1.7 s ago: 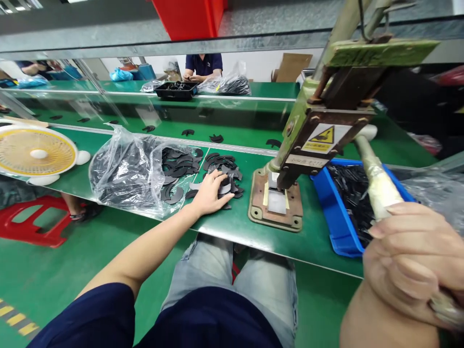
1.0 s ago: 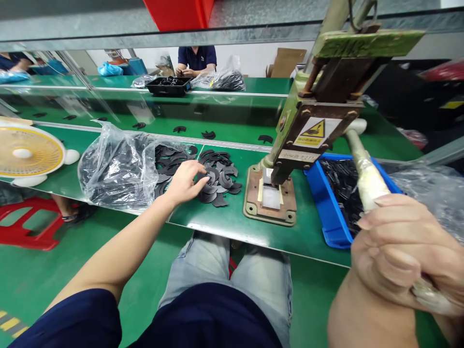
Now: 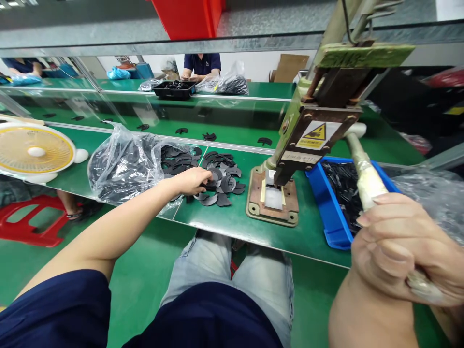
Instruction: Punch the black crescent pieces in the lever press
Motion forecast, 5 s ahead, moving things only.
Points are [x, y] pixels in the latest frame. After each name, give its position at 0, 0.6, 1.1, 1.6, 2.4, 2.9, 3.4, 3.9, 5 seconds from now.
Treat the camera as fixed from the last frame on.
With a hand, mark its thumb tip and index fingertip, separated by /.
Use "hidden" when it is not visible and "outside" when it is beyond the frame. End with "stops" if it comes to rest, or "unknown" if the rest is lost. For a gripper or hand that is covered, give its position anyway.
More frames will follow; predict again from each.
black crescent piece: [209, 182] [236, 197] [258, 191] [269, 191] [270, 190] [274, 190] stops
black crescent piece: hidden hidden hidden hidden hidden hidden [222, 179] [243, 179] [263, 186]
left hand: [203, 189]/[211, 183] [234, 202]/[236, 202] [264, 185]/[253, 187] [278, 185]/[271, 185] [280, 184]/[272, 185] [221, 192]/[225, 187] [230, 187]/[220, 175] [249, 179]/[240, 180] [270, 185]/[261, 185]
right hand: [383, 246]/[378, 253] [382, 244]/[378, 256] [386, 244]/[381, 260] [396, 247]/[382, 261] [386, 245]/[381, 259] [386, 247]/[381, 258] [383, 245]/[379, 256] [389, 245]/[384, 259] [399, 246]/[387, 262]

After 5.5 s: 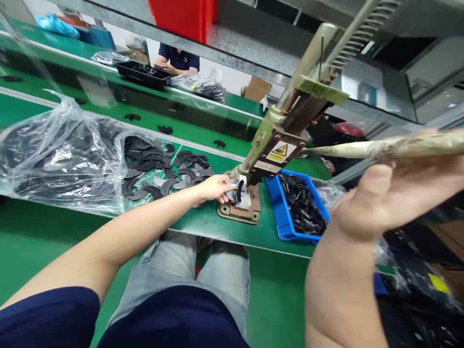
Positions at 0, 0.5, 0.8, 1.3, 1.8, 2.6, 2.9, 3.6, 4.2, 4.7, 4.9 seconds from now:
taped press lever handle: [381, 150] [398, 149] stops
black crescent piece: [239, 190] [234, 212] [237, 209] [242, 217] [288, 177] hidden hidden hidden hidden hidden hidden
black crescent piece: [232, 191] [226, 211] [231, 219] [241, 225] [288, 178] hidden hidden hidden hidden hidden hidden
small black plastic strip: hidden hidden hidden hidden hidden hidden hidden [302, 206] [231, 224] [222, 231] [227, 238]
left hand: [240, 186]/[229, 188] [235, 205]/[225, 205] [238, 210]/[223, 215] [246, 221]/[243, 221] [222, 223]/[225, 218] [224, 229]/[225, 225] [225, 228]/[225, 225] [197, 194]/[189, 174] [225, 233]/[229, 217] [223, 235]/[226, 232] [230, 238]/[221, 237]
right hand: [381, 172]/[438, 142] [237, 217]/[234, 214] [237, 222]/[234, 219] [254, 224]/[248, 220] [288, 174]/[287, 175] [303, 192]/[304, 189] [293, 215]/[295, 208] [303, 208]/[301, 205] [240, 221]/[241, 217] [232, 230]/[231, 224] [230, 235]/[225, 229]

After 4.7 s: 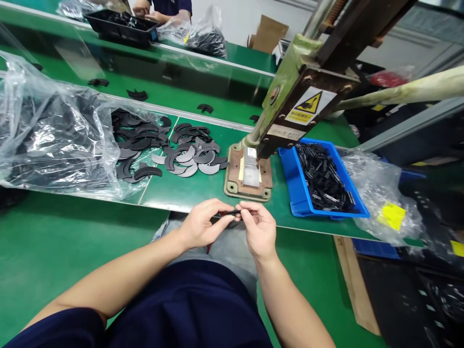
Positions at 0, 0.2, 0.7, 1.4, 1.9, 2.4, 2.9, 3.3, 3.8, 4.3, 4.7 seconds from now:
taped press lever handle: [413, 92] [413, 92] [413, 92] [399, 168] [344, 164] stops
small black plastic strip: [231, 213] [236, 221] [245, 163] [255, 165] hidden hidden hidden hidden hidden hidden hidden
black crescent piece: hidden hidden hidden hidden hidden [210, 167] [230, 161] [243, 161] [248, 165] [254, 166] [254, 166]
left hand: [232, 218]/[235, 214] [239, 221]/[230, 219] [244, 165]/[243, 165] [249, 165]/[253, 168] [211, 154]/[210, 149] [209, 175]/[213, 169] [228, 165]/[231, 158] [247, 162]/[239, 162] [256, 163]/[252, 161] [231, 137]/[229, 137] [181, 159]/[177, 151]
right hand: [242, 211]/[241, 205] [240, 217]/[233, 211] [457, 148]/outside [463, 184]/[420, 212] [366, 211]/[346, 220] [363, 211]/[346, 221] [363, 211]/[347, 222] [360, 211]/[348, 223] [376, 212]/[351, 222] [357, 210]/[349, 222] [360, 212]/[346, 220]

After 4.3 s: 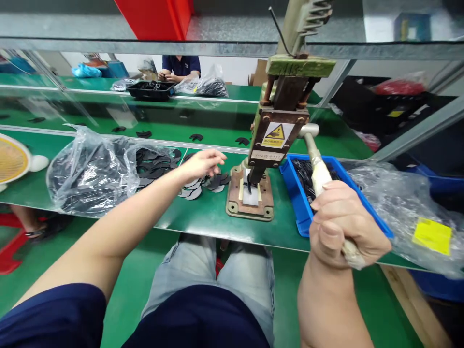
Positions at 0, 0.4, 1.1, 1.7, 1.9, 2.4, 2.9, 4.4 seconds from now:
taped press lever handle: [322, 179] [319, 178] [316, 177] [317, 177] [316, 176] [316, 175] [315, 175] [427, 91]
black crescent piece: [249, 185] [249, 185] [249, 185] [249, 185] [249, 185] [249, 185] [249, 185] [248, 218]
black crescent piece: hidden [185, 178] [197, 177] [241, 179] [241, 180] [242, 181] [241, 182] [228, 218]
left hand: [225, 162]/[225, 162] [187, 184]/[184, 177] [204, 171]/[194, 179] [245, 180]/[237, 184] [246, 179]/[236, 184] [246, 180]/[236, 183] [248, 183]/[239, 184] [233, 217]/[224, 221]
right hand: [322, 220]/[325, 234] [322, 222]/[325, 232] [322, 220]/[323, 231] [321, 220]/[324, 231] [323, 221]/[324, 232] [331, 222]/[325, 234] [332, 220]/[327, 234] [234, 221]/[238, 222]

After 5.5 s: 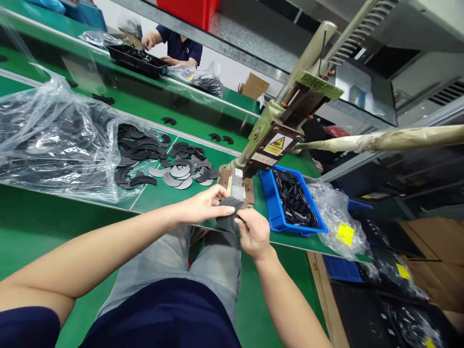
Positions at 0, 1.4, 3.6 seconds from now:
left hand: [234, 211]/[229, 205] [204, 202]/[203, 201] [208, 213]/[211, 197]

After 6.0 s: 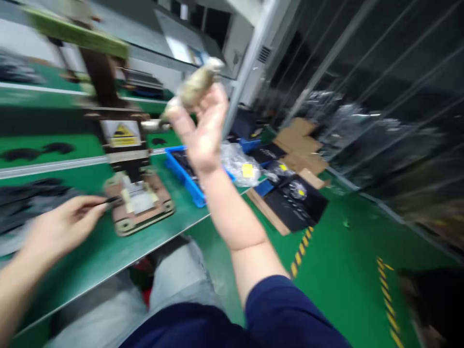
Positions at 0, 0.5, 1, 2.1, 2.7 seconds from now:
taped press lever handle: [190, 94] [196, 92] [179, 153] stops
small black plastic strip: [110, 200] [131, 187] [139, 184] hidden hidden
black crescent piece: hidden hidden hidden [5, 182] [9, 159]
left hand: [114, 203]/[116, 199] [128, 189]/[133, 189] [134, 186]/[141, 187] outside/[12, 178] [38, 169]/[18, 173]
right hand: [198, 173]/[208, 130] [187, 99]/[213, 102] [182, 171]/[196, 181] [183, 184]/[193, 188] [183, 178]/[192, 188]

